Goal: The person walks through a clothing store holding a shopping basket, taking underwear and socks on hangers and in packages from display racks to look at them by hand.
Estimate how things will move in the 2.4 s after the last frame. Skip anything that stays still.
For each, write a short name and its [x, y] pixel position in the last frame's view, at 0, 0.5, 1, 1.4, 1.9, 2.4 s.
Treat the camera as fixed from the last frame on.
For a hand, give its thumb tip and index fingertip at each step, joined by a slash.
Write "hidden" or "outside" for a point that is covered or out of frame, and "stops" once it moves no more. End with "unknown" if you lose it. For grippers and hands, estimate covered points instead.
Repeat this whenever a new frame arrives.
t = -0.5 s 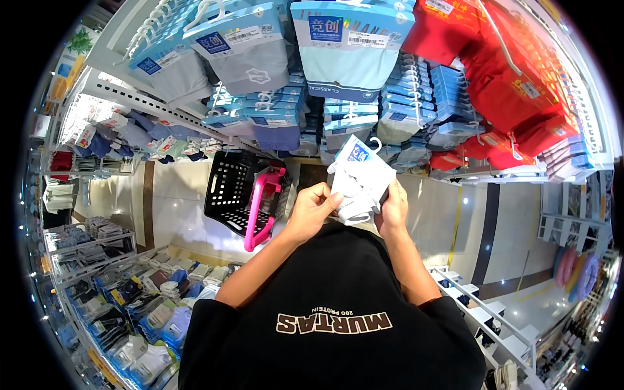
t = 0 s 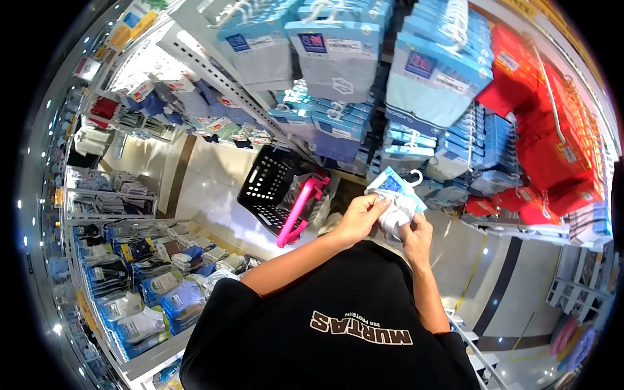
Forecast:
light gray underwear pack with blue label and hanger: [396, 204] [405, 206] [419, 200] [426, 205] [410, 204] [412, 208]
left hand: [387, 199]/[387, 214] [402, 225]/[391, 211] [395, 211]/[393, 210] [398, 215]/[395, 217] [375, 190]/[379, 197] [402, 210]/[404, 205]
right hand: [398, 220]/[398, 209] [410, 216]/[408, 214] [415, 210]/[419, 204] [445, 211]/[433, 200] [430, 215]/[420, 208] [431, 210]/[430, 200]

